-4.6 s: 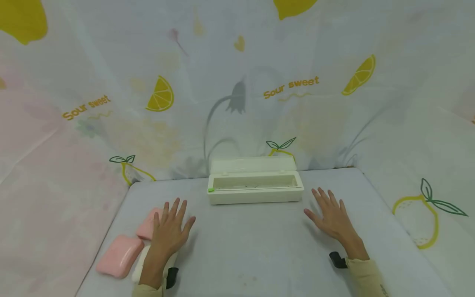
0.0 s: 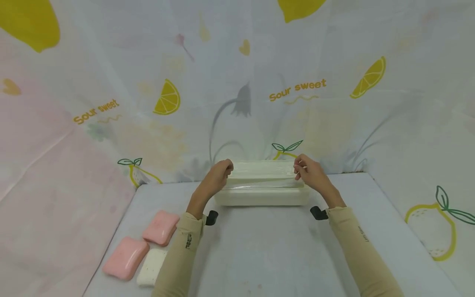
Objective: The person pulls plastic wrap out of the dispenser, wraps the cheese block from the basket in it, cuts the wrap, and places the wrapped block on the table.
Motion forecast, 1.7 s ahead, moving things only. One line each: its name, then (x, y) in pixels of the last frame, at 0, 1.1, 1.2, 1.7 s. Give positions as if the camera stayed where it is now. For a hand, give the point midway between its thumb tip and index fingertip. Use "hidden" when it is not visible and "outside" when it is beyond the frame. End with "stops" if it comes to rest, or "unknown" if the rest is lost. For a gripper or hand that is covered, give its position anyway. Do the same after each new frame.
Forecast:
clear plastic wrap sheet: (263, 177) (263, 162) (263, 161) (263, 155)
left hand: (226, 172) (218, 144) (218, 141) (212, 128)
right hand: (292, 167) (301, 139) (302, 136) (306, 121)

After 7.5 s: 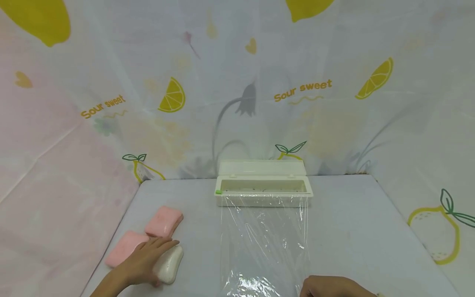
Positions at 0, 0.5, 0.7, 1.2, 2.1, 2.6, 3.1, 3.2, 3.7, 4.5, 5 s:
white cheese block: (163, 261) (168, 260) (181, 254) (240, 253) (266, 262) (264, 263) (264, 261) (264, 261) (264, 261) (264, 261) (264, 254)
clear plastic wrap sheet: (264, 247) (265, 247) (265, 247) (267, 247) (266, 242) (266, 243) (265, 244) (265, 244) (265, 244) (264, 237) (263, 235)
left hand: (163, 265) (166, 259) (177, 254) (236, 256) (264, 266) (253, 275) outside outside outside (226, 235) (225, 241)
right hand: outside outside outside outside outside outside outside outside outside (293, 237) (289, 242)

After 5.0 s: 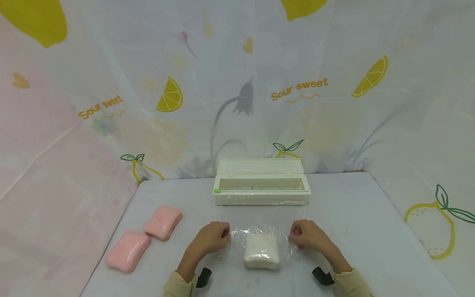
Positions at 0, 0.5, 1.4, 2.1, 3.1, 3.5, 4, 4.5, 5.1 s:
white cheese block: (262, 252) (263, 255) (261, 238) (261, 212) stops
clear plastic wrap sheet: (261, 233) (263, 236) (261, 229) (261, 210) (259, 210) stops
left hand: (223, 239) (229, 242) (246, 240) (246, 205) (212, 195) (217, 191) stops

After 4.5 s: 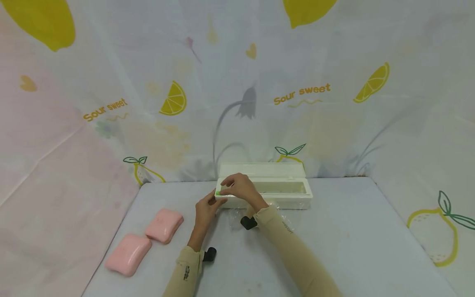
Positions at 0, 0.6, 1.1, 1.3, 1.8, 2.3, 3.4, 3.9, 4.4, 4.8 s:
white cheese block: (262, 214) (262, 214) (262, 214) (262, 214) (262, 214) (262, 214) (263, 214) (262, 215) (262, 217) (261, 226)
clear plastic wrap sheet: (237, 217) (237, 217) (237, 217) (237, 217) (262, 212) (262, 212) (263, 213) (262, 215) (262, 217) (262, 227)
green slide cutter: (218, 193) (225, 194) (283, 193) (308, 193) stops
left hand: (217, 194) (217, 194) (217, 194) (217, 194) (222, 196) (224, 201) (244, 216) (241, 217) (243, 218) (245, 213)

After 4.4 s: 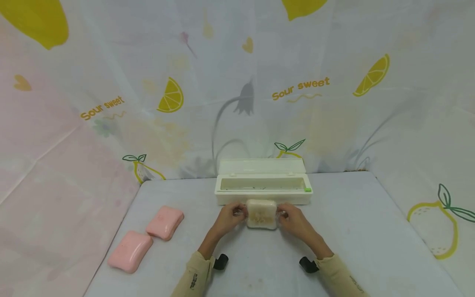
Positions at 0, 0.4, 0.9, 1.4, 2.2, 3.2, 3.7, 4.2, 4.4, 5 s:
white cheese block: (261, 214) (261, 223) (262, 247) stops
clear plastic wrap sheet: (261, 214) (261, 224) (262, 247) (262, 250) (263, 247) stops
left hand: (242, 215) (244, 210) (256, 225) (259, 225) (254, 289) (252, 271) (250, 260) (257, 262) (257, 265) (264, 267)
right hand: (275, 217) (273, 244) (264, 273) (261, 285) (263, 286) (260, 275) (264, 263) (258, 262) (261, 264) (268, 259)

